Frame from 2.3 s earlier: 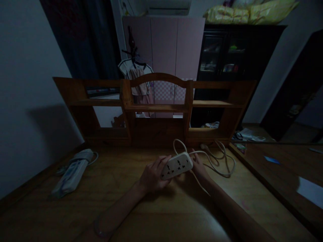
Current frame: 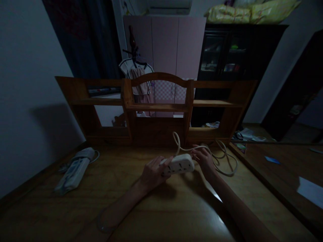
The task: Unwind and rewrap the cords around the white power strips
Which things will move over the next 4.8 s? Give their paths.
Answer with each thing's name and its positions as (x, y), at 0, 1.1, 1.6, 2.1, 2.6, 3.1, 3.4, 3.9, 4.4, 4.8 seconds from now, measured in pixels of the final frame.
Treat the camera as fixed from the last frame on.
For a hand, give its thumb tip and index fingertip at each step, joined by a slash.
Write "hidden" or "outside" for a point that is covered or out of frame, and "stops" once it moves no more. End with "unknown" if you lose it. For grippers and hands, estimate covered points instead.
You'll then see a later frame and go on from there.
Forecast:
white power strip with long cord: (177, 165) (171, 157) (165, 154) (171, 162) (176, 173) (172, 165) (175, 167) (178, 170) (177, 168) (171, 158)
left hand: (168, 173)/(172, 158) (166, 167)/(165, 150) (162, 164)/(160, 146) (166, 170)/(166, 153) (170, 177)/(175, 164) (166, 168)/(176, 158) (168, 169)/(178, 160) (171, 173)/(180, 161) (172, 174)/(176, 158) (167, 167)/(165, 148)
right hand: (195, 150)/(194, 146) (196, 150)/(198, 157) (217, 142)/(214, 145) unknown

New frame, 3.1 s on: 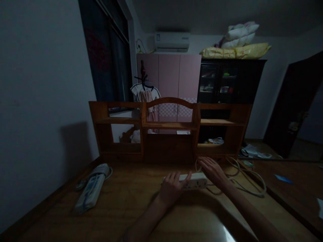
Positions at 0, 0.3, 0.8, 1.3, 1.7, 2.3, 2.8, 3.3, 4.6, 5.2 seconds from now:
white power strip with long cord: (188, 182) (190, 184) (194, 185) (192, 183) (186, 174) (172, 167) (178, 171) (182, 173) stops
left hand: (182, 184)/(192, 174) (184, 185)/(193, 175) (187, 189)/(195, 176) (188, 190)/(191, 173) (184, 183)/(181, 164) (173, 176)/(166, 160) (178, 182)/(175, 163) (179, 184)/(178, 167) (182, 182)/(178, 165) (182, 182)/(179, 165)
right hand: (202, 167)/(197, 164) (205, 169)/(199, 165) (208, 169)/(202, 165) (207, 168)/(206, 168) (205, 167)/(206, 169) (201, 172)/(200, 169) (203, 171)/(203, 169) stops

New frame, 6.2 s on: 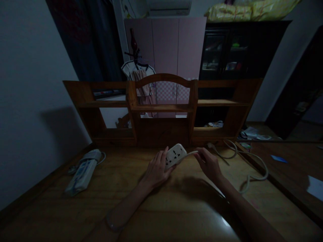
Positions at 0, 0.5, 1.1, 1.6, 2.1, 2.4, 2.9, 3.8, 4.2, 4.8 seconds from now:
right hand: (196, 155)/(195, 153) (196, 155)/(195, 153) (196, 156)/(195, 154) (196, 156)/(196, 153) (196, 155)/(196, 153) (196, 156)/(196, 154) (197, 154)/(197, 153) (201, 151)/(202, 151) stops

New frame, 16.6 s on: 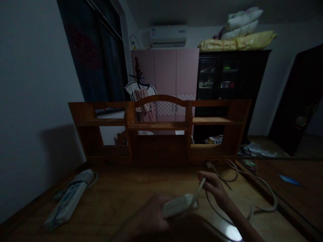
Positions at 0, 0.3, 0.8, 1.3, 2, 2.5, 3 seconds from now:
white power strip with long cord: (174, 208) (169, 219) (159, 196) (155, 190) (157, 183) (156, 184) (160, 192)
left hand: (176, 226)/(182, 213) (173, 235)/(180, 226) (163, 185)/(169, 183) (158, 177)/(166, 177) (166, 185)/(163, 175) (153, 192)/(163, 171) (156, 202)/(173, 180)
right hand: (201, 182)/(201, 182) (192, 177)/(197, 185) (181, 189)/(178, 188) (181, 199)/(177, 196) (181, 198)/(180, 199) (181, 196)/(186, 199) (186, 206)/(192, 195)

